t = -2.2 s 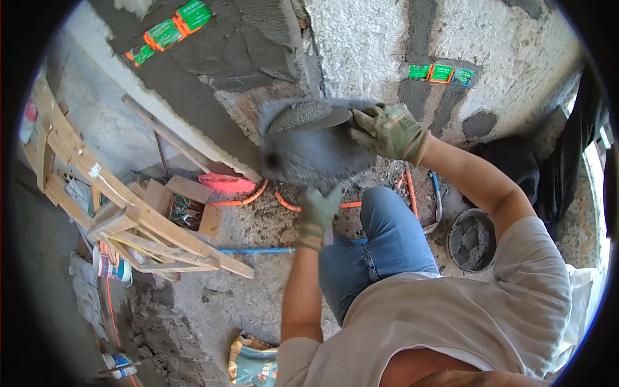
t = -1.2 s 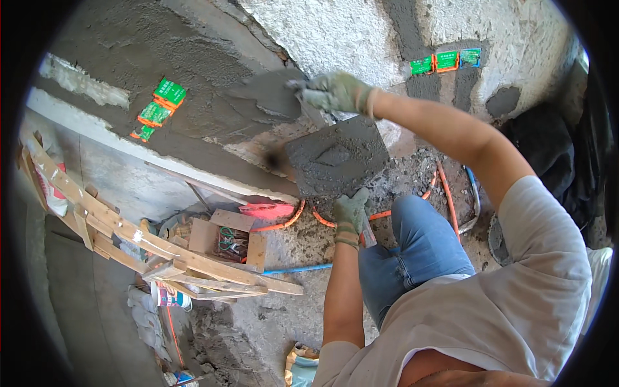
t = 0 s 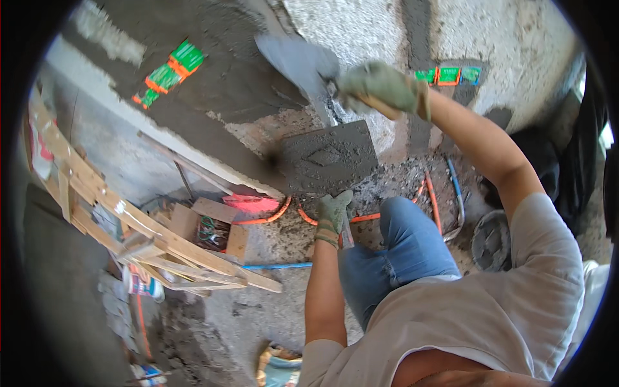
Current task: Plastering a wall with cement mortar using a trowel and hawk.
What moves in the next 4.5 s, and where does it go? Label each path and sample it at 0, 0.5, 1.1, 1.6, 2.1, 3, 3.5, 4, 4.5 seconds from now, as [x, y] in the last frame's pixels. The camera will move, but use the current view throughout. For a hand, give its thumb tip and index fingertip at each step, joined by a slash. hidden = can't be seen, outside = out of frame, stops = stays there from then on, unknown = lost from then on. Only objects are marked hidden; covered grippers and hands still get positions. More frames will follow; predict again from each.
pointed steel trowel with wooden handle: [311, 66] [277, 64] [328, 172] [330, 168] [297, 106] [414, 160] [512, 245] [493, 250] [478, 263]
rectangular plastering hawk: [327, 158] [336, 155] [302, 163] [304, 163] [328, 161] [380, 183] [444, 223] [444, 237] [445, 240]
left hand: [350, 192]/[348, 197] [359, 189]/[358, 196] [328, 193]/[328, 195] [329, 205]/[327, 207] [348, 195]/[345, 202] [395, 211]/[392, 216] [435, 250]/[430, 252] [427, 259]/[422, 259] [428, 259]/[422, 258]
right hand: [339, 80]/[347, 98] [305, 68]/[323, 56] [353, 174]/[358, 163] [360, 169]/[368, 158] [319, 115]/[331, 113] [431, 189]/[429, 191] [517, 249]/[518, 252] [499, 267]/[501, 271] [485, 263]/[483, 270]

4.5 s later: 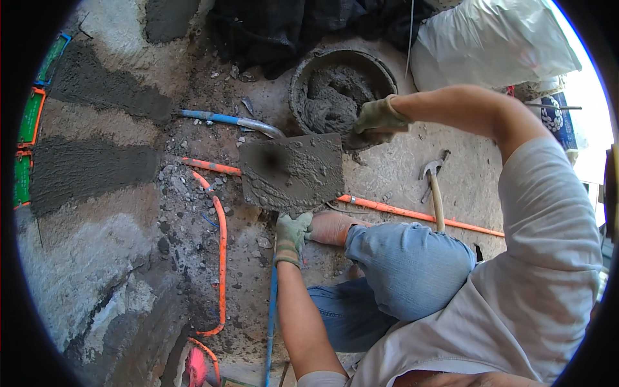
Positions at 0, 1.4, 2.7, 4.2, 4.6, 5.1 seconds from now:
pointed steel trowel with wooden handle: [354, 140] [340, 111] [319, 96] [163, 271] [149, 362] [156, 365]
rectangular plastering hawk: [292, 172] [316, 173] [327, 177] [186, 268] [172, 377] [166, 379]
left hand: [308, 211]/[303, 217] [315, 216]/[303, 214] [325, 219]/[314, 216] [246, 274]/[245, 276] [218, 370]/[222, 368] [213, 375]/[216, 371]
right hand: [362, 129]/[369, 138] [367, 113]/[371, 112] [352, 103]/[357, 98] [235, 270]/[221, 246] [155, 340]/[135, 334] [160, 354]/[142, 358]

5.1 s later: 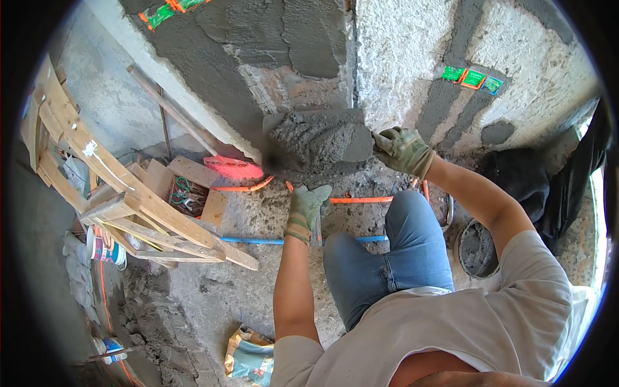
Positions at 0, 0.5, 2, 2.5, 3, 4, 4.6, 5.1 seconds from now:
pointed steel trowel with wooden handle: [358, 143] [297, 82] [319, 129] [343, 128] [331, 87] [357, 54] [367, 101] [358, 153]
rectangular plastering hawk: [314, 141] [318, 138] [307, 128] [332, 140] [336, 140] [335, 139] [333, 137] [352, 172]
left hand: [330, 187]/[327, 190] [331, 175]/[327, 179] [324, 172]/[321, 175] [350, 185]/[348, 186] [354, 178]/[350, 185] [348, 178]/[344, 186] [349, 178]/[347, 185] [370, 207]/[366, 210]
right hand: [377, 152]/[372, 136] [334, 97]/[334, 92] [357, 140]/[360, 124] [380, 145]/[388, 139] [354, 97]/[364, 105] [385, 44]/[392, 40] [402, 110]/[415, 114] [384, 157]/[387, 149]

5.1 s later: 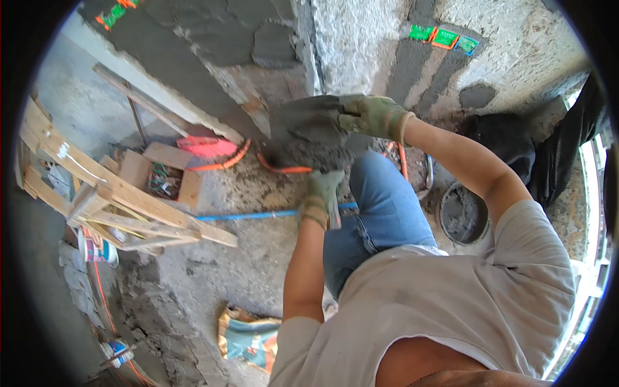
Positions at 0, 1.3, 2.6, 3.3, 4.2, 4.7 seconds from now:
pointed steel trowel with wooden handle: [317, 116] [323, 102] [286, 25] [328, 42] [322, 83] [293, 112]
rectangular plastering hawk: [317, 137] [307, 128] [303, 106] [302, 105] [290, 113] [288, 127]
left hand: [339, 172]/[335, 175] [327, 168]/[325, 169] [322, 143]/[321, 147] [321, 143]/[319, 146] [317, 144]/[316, 149] [320, 159]/[319, 161]
right hand: [345, 118]/[349, 110] [358, 118]/[360, 109] [323, 53]/[324, 55] [359, 24]/[367, 23] [366, 90]/[374, 85] [333, 126]/[340, 118]

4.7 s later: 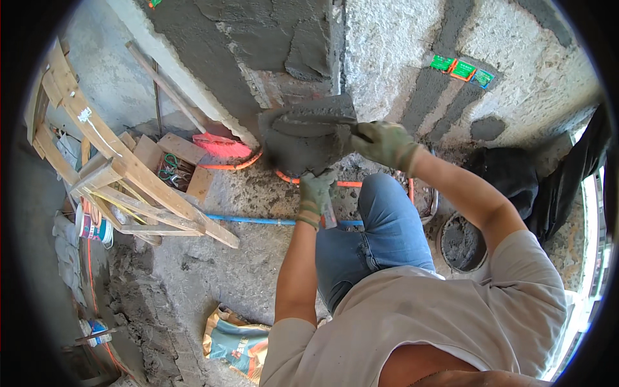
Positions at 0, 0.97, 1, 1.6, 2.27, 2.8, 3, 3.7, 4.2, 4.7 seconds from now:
pointed steel trowel with wooden handle: [317, 123] [277, 76] [274, 74] [298, 69] [331, 143] [362, 117] [363, 122] [324, 68] [314, 66] [352, 75]
rectangular plastering hawk: [308, 137] [311, 128] [311, 127] [310, 128] [294, 124] [338, 132] [346, 144] [330, 135] stops
left hand: [335, 172]/[333, 174] [322, 160]/[320, 164] [322, 161]/[320, 164] [323, 160]/[322, 163] [321, 158]/[320, 160] [347, 177]/[345, 177] [338, 189]/[332, 185] [341, 171]/[340, 174] stops
right hand: [353, 141]/[360, 135] [296, 75]/[313, 75] [294, 72]/[311, 72] [325, 81]/[338, 77] [365, 156]/[374, 147] [390, 150]/[398, 145] [398, 143]/[403, 129] [344, 87]/[350, 95] [337, 74]/[349, 80] [386, 71]/[394, 71]

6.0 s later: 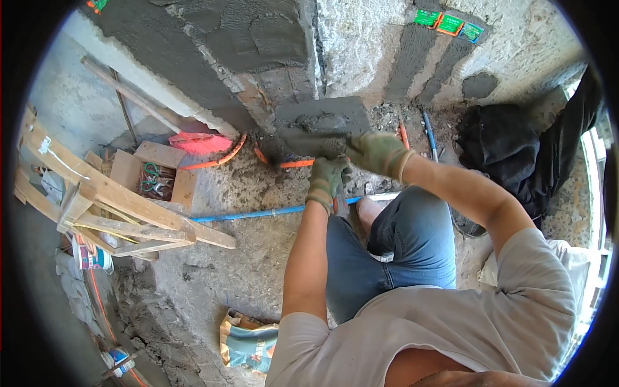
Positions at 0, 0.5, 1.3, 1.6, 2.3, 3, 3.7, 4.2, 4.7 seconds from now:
pointed steel trowel with wooden handle: [317, 145] [305, 150] [332, 123] [289, 111] [247, 41] [407, 129] [257, 77] [258, 81] [383, 170]
rectangular plastering hawk: [321, 127] [313, 126] [297, 122] [299, 158] [293, 139] [338, 141] [270, 193] [263, 198] [296, 159]
left hand: [343, 157]/[343, 159] [336, 161]/[336, 161] [311, 169]/[308, 168] [303, 194]/[295, 195] [313, 168]/[313, 169] [356, 162]/[358, 168] [295, 199]/[298, 200] [290, 206]/[293, 207] [326, 189]/[326, 193]
right hand: [350, 150]/[360, 149] [329, 151]/[342, 149] [362, 127]/[366, 117] [316, 112]/[315, 97] [276, 49]/[284, 46] [416, 143]/[415, 147] [284, 98]/[286, 92] [287, 106]/[291, 96] [396, 189]/[400, 189]

